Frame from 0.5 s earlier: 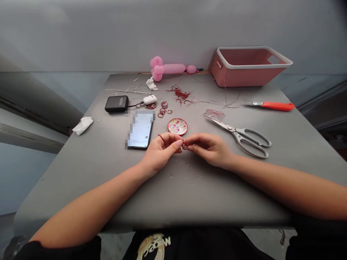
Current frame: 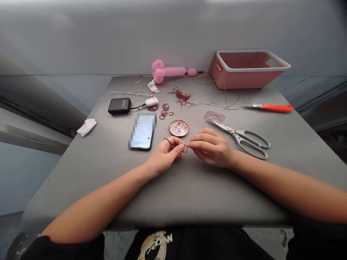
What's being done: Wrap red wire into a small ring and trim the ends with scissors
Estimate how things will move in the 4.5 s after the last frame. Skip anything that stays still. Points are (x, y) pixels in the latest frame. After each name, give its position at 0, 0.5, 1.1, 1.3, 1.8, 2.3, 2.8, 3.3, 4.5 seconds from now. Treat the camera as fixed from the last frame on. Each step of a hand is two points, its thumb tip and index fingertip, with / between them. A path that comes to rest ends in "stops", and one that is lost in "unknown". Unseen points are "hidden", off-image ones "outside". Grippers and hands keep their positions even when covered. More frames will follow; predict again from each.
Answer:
small red wire ring: (185, 148) (185, 147) (185, 150) (185, 148) (184, 150) (189, 151) (190, 154) (191, 153) (191, 148)
left hand: (190, 146)/(184, 149) (185, 146)/(183, 148) (184, 150)/(186, 152) (182, 151)/(184, 151) (185, 152)/(185, 153) (188, 153)/(187, 155) (188, 156)/(187, 159) (192, 152)/(189, 151) (194, 152)/(187, 147)
right hand: (193, 148)/(187, 149) (192, 146)/(186, 151) (187, 150)/(189, 149) (187, 148)/(186, 147) (187, 150)/(185, 152) (193, 152)/(189, 149) (193, 157)/(189, 155) (195, 155)/(189, 152) (198, 154)/(191, 151)

